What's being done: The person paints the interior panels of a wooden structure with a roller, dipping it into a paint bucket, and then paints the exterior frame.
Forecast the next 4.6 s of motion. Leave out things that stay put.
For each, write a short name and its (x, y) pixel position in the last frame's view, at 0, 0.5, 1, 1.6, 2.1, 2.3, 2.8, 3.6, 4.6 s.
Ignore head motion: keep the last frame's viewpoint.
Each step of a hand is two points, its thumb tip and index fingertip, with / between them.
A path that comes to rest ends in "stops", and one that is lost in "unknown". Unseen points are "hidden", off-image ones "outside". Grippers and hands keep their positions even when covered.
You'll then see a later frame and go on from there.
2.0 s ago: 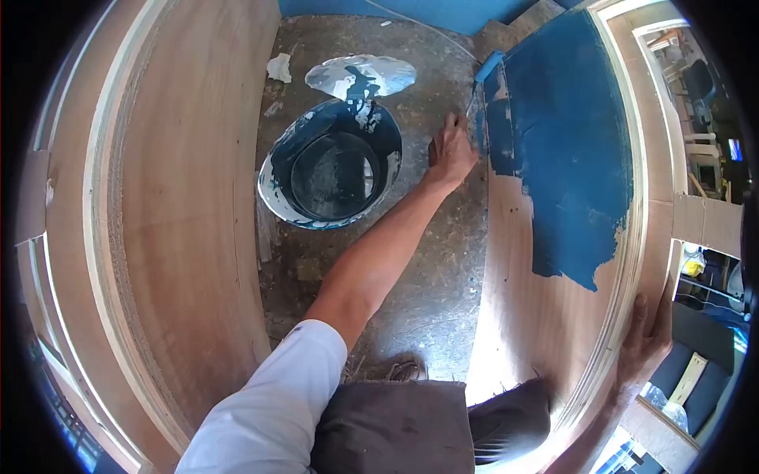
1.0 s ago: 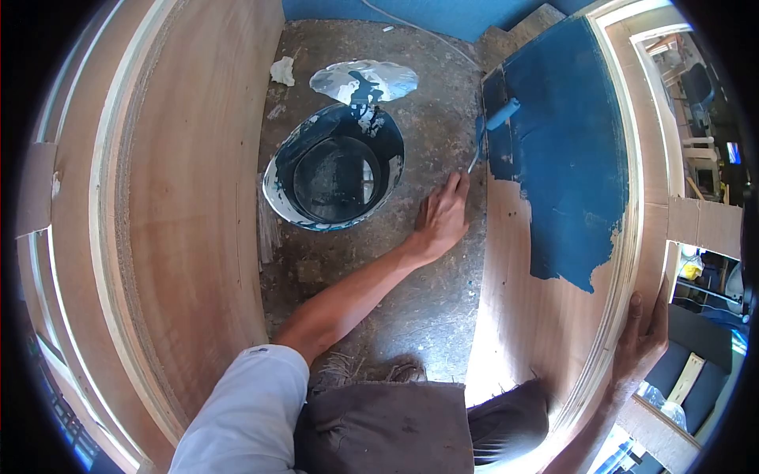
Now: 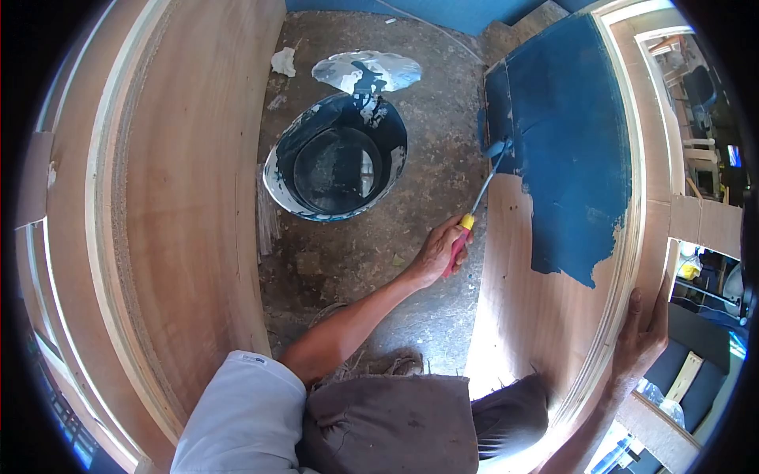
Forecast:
small paint roller with red and yellow handle: (483, 192) (487, 192) (488, 120) (483, 120) (488, 114) (489, 91) (489, 106) (498, 208) (487, 198)
left hand: (462, 224)/(476, 219) (471, 215)/(488, 222) (474, 137)/(491, 145) (469, 135)/(484, 153) (477, 133)/(479, 145) (482, 109)/(487, 124) (482, 125)/(486, 139) (483, 230)/(486, 247) (471, 221)/(479, 237)

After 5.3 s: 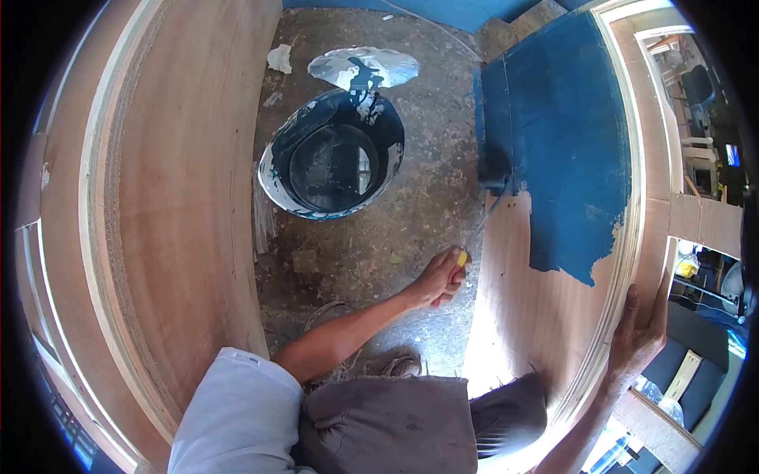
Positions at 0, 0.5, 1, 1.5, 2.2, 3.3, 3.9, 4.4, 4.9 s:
small paint roller with red and yellow handle: (482, 225) (480, 249) (489, 260) (497, 275) (539, 225) (528, 205) (543, 238) (565, 213) (567, 149)
left hand: (457, 246)/(469, 266) (457, 269)/(466, 287) (464, 284)/(474, 303) (450, 300)/(454, 296) (511, 253)/(514, 280) (507, 240)/(503, 257) (496, 298)/(512, 260) (529, 269)/(545, 226) (543, 200)/(550, 162)

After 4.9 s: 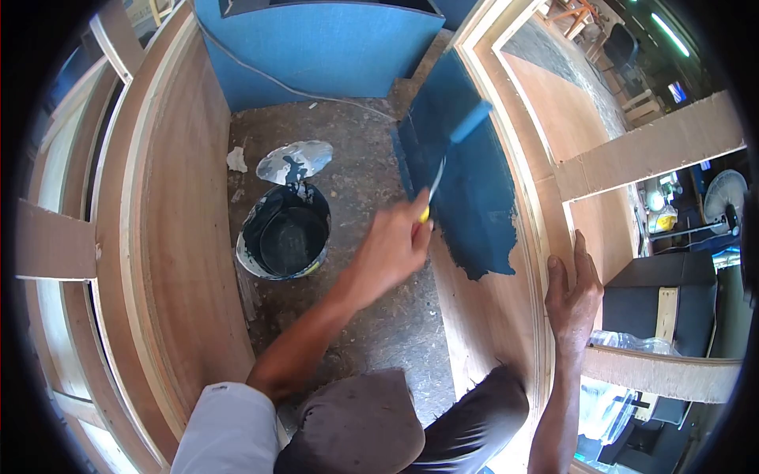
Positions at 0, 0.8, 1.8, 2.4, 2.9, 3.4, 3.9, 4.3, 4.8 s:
small paint roller with red and yellow handle: (438, 178) (435, 291) (422, 183) outside outside outside outside (410, 33) (404, 49)
left hand: (430, 222)/(429, 192) (402, 335)/(412, 307) (400, 258)/(396, 215) (395, 25)/(394, 13) outside (404, 3)/outside (388, 28)/(395, 15) (374, 57)/(381, 42) (364, 73)/(373, 61)

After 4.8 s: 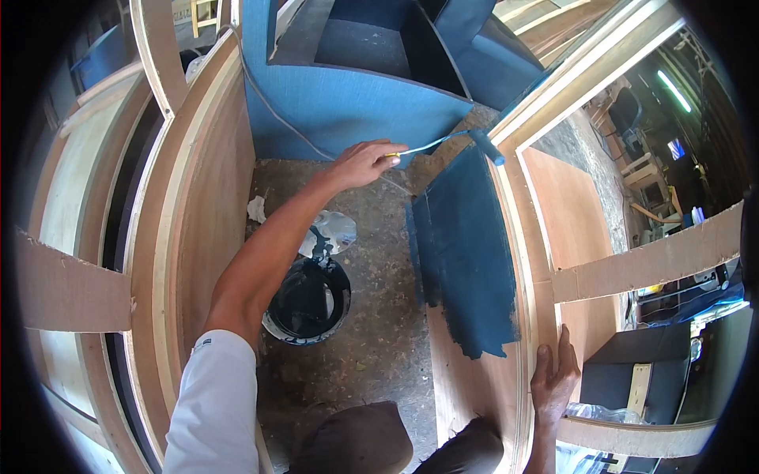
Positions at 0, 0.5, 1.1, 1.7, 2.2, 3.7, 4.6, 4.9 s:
small paint roller with red and yellow handle: (436, 141) (430, 152) (433, 148) (481, 82) (471, 98) (494, 73) (532, 28) (542, 22)
left hand: (397, 160)/(406, 148) (396, 170)/(404, 159) (400, 167)/(408, 156) (443, 104)/(452, 90) (431, 121)/(439, 106) (451, 97)/(460, 80) (492, 49)/(496, 33) (500, 44)/(505, 26)

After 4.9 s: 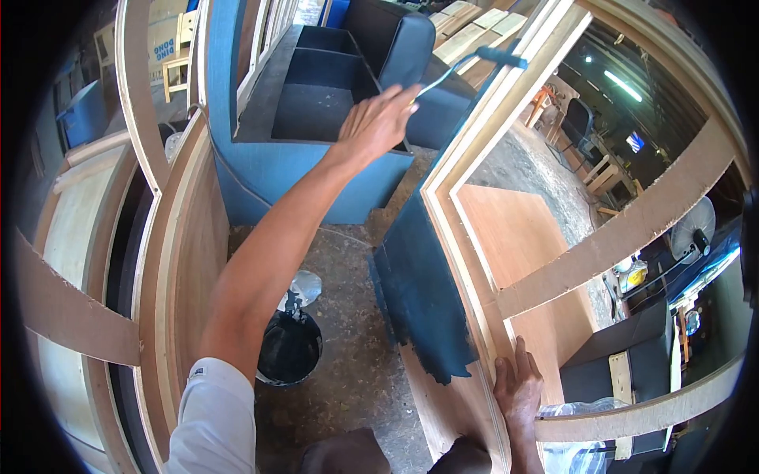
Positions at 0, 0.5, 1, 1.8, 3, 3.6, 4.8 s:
small paint roller with red and yellow handle: (446, 75) (461, 48) (411, 148) (369, 198) (483, 12) (485, 26) (471, 63)
left hand: (412, 106)/(416, 87) (432, 76)/(433, 60) (376, 176)/(382, 159) (335, 215)/(343, 203) (451, 40)/(453, 30) (454, 53)/(456, 42) (441, 90)/(443, 76)

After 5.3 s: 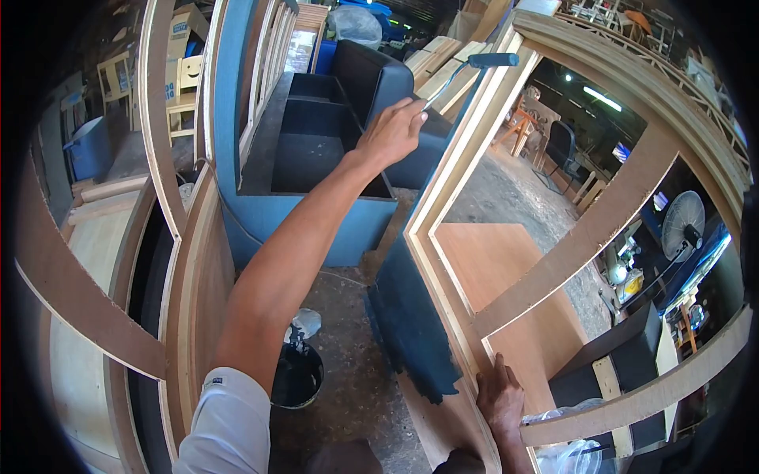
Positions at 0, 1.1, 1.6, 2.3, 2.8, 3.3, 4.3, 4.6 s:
small paint roller with red and yellow handle: (444, 87) (433, 106) (464, 80) (471, 65) (480, 45) (482, 33) (470, 49) (471, 51)
left hand: (421, 114)/(424, 105) (412, 156)/(411, 125) (428, 113)/(435, 94) (442, 89)/(446, 72) (458, 73)/(456, 57) (456, 58)/(454, 46) (441, 78)/(441, 60) (444, 79)/(445, 62)

